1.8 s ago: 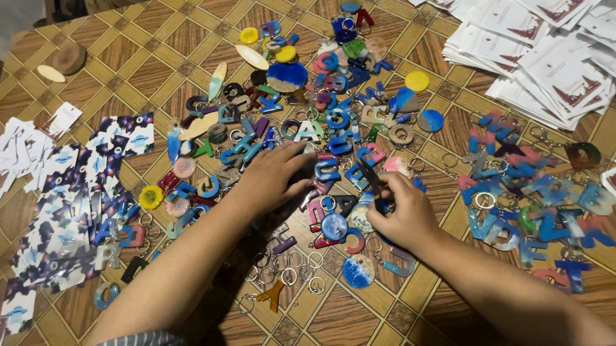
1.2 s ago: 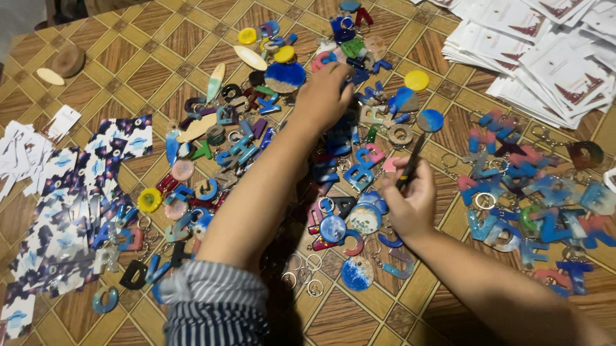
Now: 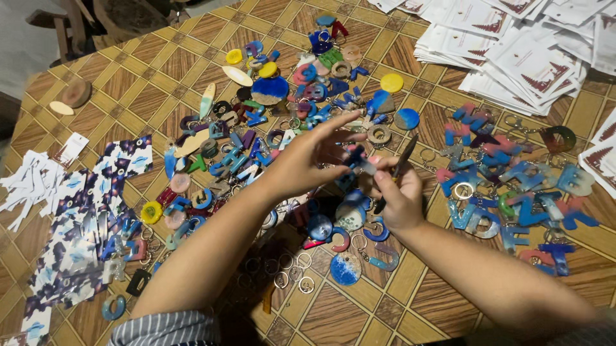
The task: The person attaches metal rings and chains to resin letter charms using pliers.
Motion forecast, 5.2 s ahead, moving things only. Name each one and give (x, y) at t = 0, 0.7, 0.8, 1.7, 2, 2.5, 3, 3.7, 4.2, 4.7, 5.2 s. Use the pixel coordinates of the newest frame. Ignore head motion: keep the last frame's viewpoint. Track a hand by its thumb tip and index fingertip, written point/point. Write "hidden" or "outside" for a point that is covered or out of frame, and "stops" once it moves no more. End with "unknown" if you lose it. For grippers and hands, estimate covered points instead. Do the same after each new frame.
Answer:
black pliers with yellow bands: (399, 167) (383, 191) (380, 192) (287, 280) (237, 266) (233, 263) (225, 260) stops
dark blue and clear letter T: (360, 161) (300, 216) (301, 238) (317, 272) (322, 282) stops
white letter A keychain: (289, 141) (289, 141) (289, 141) (289, 141) (289, 141) (289, 141) (289, 141) (307, 151) (309, 183) stops
light green letter A keychain: hidden hidden hidden hidden hidden hidden hidden (288, 140) (288, 140) (294, 153) (308, 160)
left hand: (351, 174)/(362, 111) (281, 217)/(277, 190) (283, 241)/(280, 219) (288, 294)/(303, 262) (255, 265)/(259, 249) (240, 261)/(242, 250) (235, 261)/(239, 251) (251, 266)/(248, 254) stops
right hand: (378, 173)/(379, 169) (361, 201)/(361, 194) (357, 200)/(358, 193) (300, 318)/(294, 266) (247, 249)/(249, 203) (301, 199)/(303, 158) (313, 163)/(313, 156) (309, 150)/(313, 145) (310, 178)/(321, 175) (297, 151)/(301, 142) (311, 159)/(311, 155)

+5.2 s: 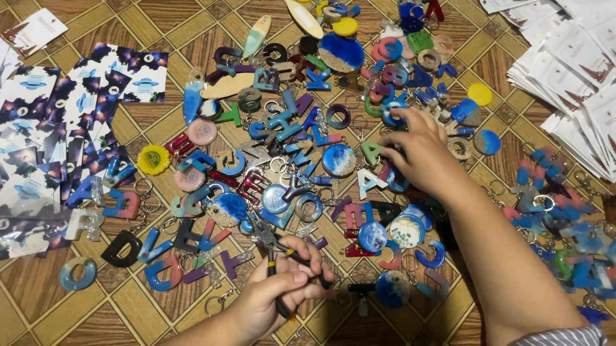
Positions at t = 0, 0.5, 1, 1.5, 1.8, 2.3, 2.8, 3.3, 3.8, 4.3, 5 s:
black pliers with yellow bands: (277, 254) (282, 255) (282, 254) (283, 254) (283, 254) (284, 256) (284, 258) (288, 261) (289, 258) (287, 259) (285, 262)
pink and blue round letter charm: hidden hidden (396, 97) (390, 100) (395, 99) (449, 99) (502, 114) (611, 191) outside outside hidden
small blue letter N keychain: hidden hidden hidden hidden hidden hidden hidden (489, 219) (490, 217) (431, 189) (428, 189)
left hand: (306, 275)/(305, 257) (312, 277)/(313, 257) (312, 277)/(313, 257) (314, 277)/(315, 259) (313, 278)/(314, 258) (313, 279)/(314, 258) (310, 278)/(312, 262) (313, 289)/(315, 269) (310, 284)/(314, 266) (310, 283)/(312, 266) (313, 288)/(315, 272)
right hand: (382, 153)/(380, 147) (375, 134)/(383, 98) (412, 104)/(411, 83) (393, 111)/(397, 88) (390, 107)/(405, 90) (453, 93)/(456, 95) (506, 107)/(515, 100) (608, 184)/outside (485, 234)/(498, 210) (422, 203)/(432, 176) (412, 132)/(432, 105)

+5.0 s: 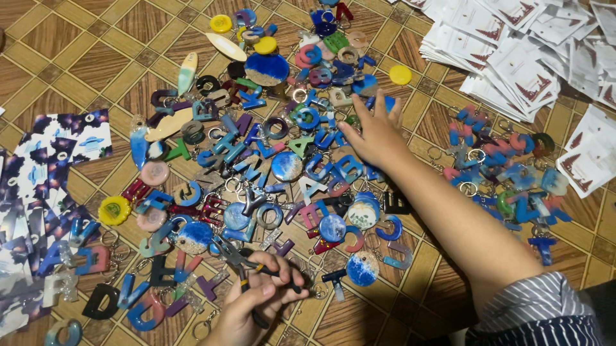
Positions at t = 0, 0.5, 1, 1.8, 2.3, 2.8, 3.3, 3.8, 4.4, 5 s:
black pliers with yellow bands: (244, 269) (244, 264) (242, 261) (245, 265) (245, 265) (246, 264) (234, 253) (231, 254) (236, 241) (241, 227)
blue and grey letter W: hidden hidden (357, 88) (336, 101) (301, 154) (299, 171) (297, 210) (259, 196) (94, 205) (119, 213)
left hand: (274, 285)/(275, 271) (273, 278)/(275, 266) (271, 275)/(274, 264) (273, 280)/(275, 265) (273, 281)/(276, 264) (273, 280)/(275, 262) (256, 270)/(269, 228) (226, 249)/(240, 217) (56, 252)/(67, 222) (104, 253)/(92, 232)
right hand: (339, 124)/(354, 95) (354, 82)/(356, 50) (344, 87)/(352, 66) (341, 95)/(337, 89) (303, 139)/(297, 138) (300, 151)/(290, 152) (283, 207)/(274, 208) (258, 295)/(243, 230) (264, 245)/(263, 244) (266, 235)/(270, 242)

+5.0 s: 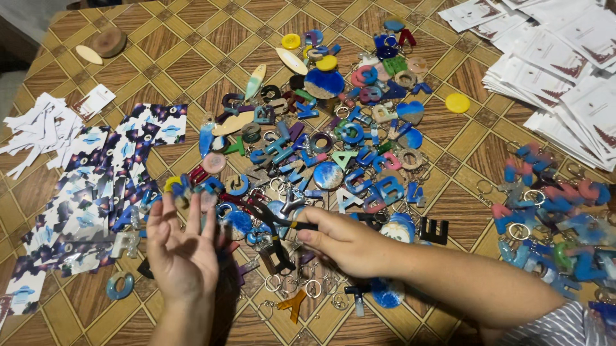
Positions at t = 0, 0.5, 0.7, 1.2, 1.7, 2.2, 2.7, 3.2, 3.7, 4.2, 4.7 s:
black pliers with yellow bands: (279, 224) (268, 249) (262, 249) (265, 254) (264, 251) (261, 249) (246, 263) (262, 266) (273, 266) (282, 275) (281, 275)
deep blue and clear letter keychain: (386, 46) (386, 46) (386, 46) (386, 46) (386, 46) (422, 62) (367, 191) (315, 263) (323, 282) (331, 294) (332, 284)
red letter A keychain: (406, 38) (406, 38) (406, 38) (406, 38) (406, 38) (432, 62) (433, 98) (433, 132) stops
left hand: (166, 223)/(159, 204) (291, 268)/(297, 222) (282, 273)/(294, 237) (277, 298)/(295, 258) (279, 288)/(291, 259) (282, 278)/(290, 254) (272, 273)/(256, 265) (299, 280)/(276, 266) (300, 276)/(301, 262) (305, 294)/(324, 254) (304, 293)/(324, 255)
right hand: (300, 236)/(303, 243) (294, 251)/(280, 252) (345, 131)/(343, 135) (416, 59)/(404, 54) (437, 56)/(430, 59) (446, 21)/(448, 27) (399, 116)/(394, 123) (311, 216)/(313, 217) (337, 225)/(335, 230) (337, 228)/(336, 228) (348, 223)/(345, 223)

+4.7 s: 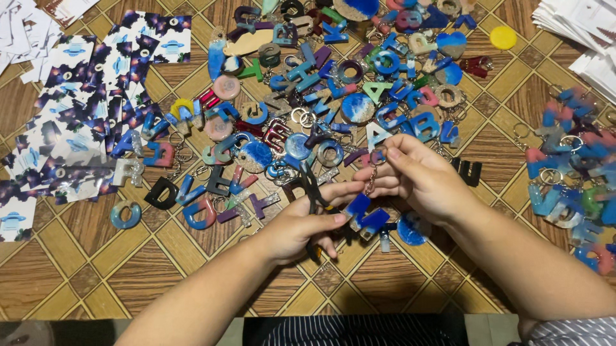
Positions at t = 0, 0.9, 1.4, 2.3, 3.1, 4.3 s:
black pliers with yellow bands: (316, 202) (318, 204) (318, 208) (313, 195) (311, 216) (310, 213)
deep blue and clear letter keychain: (366, 215) (368, 223) (378, 211) hidden hidden hidden
left hand: (344, 218)/(361, 184) (351, 223)/(357, 198) (343, 217)/(356, 194) (327, 215)/(341, 194) (352, 237)/(347, 221) (353, 230)/(342, 214)
right hand: (391, 150)/(385, 152) (395, 157)/(387, 161) (409, 144)/(402, 147) (581, 71)/(578, 70) (351, 250)/(378, 227) (356, 246)/(372, 211)

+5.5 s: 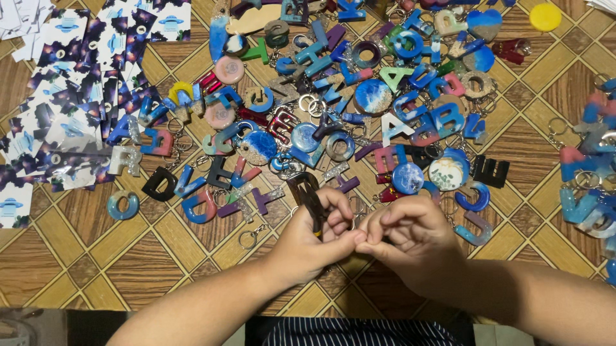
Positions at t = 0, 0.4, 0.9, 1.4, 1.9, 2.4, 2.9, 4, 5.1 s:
black pliers with yellow bands: (315, 211) (317, 211) (317, 210) (318, 213) (316, 209) (318, 214) (310, 197) (319, 192) (326, 207)
red letter A keychain: (508, 50) (508, 50) (508, 50) (508, 50) (508, 50) (508, 50) (513, 51) (515, 67) (364, 214)
left hand: (361, 235)/(349, 218) (357, 231)/(348, 219) (358, 228)/(349, 218) (358, 232)/(350, 220) (358, 230)/(347, 216) (359, 233)/(354, 220) (334, 224)/(337, 204) (334, 218)/(344, 208) (361, 223)/(370, 203)
right hand: (361, 252)/(385, 226) (360, 244)/(398, 228) (360, 241)/(400, 229) (361, 243)/(404, 244) (358, 246)/(406, 247) (386, 253)/(383, 258) (526, 67)/(544, 33) (543, 65)/(556, 50) (422, 219)/(412, 181)

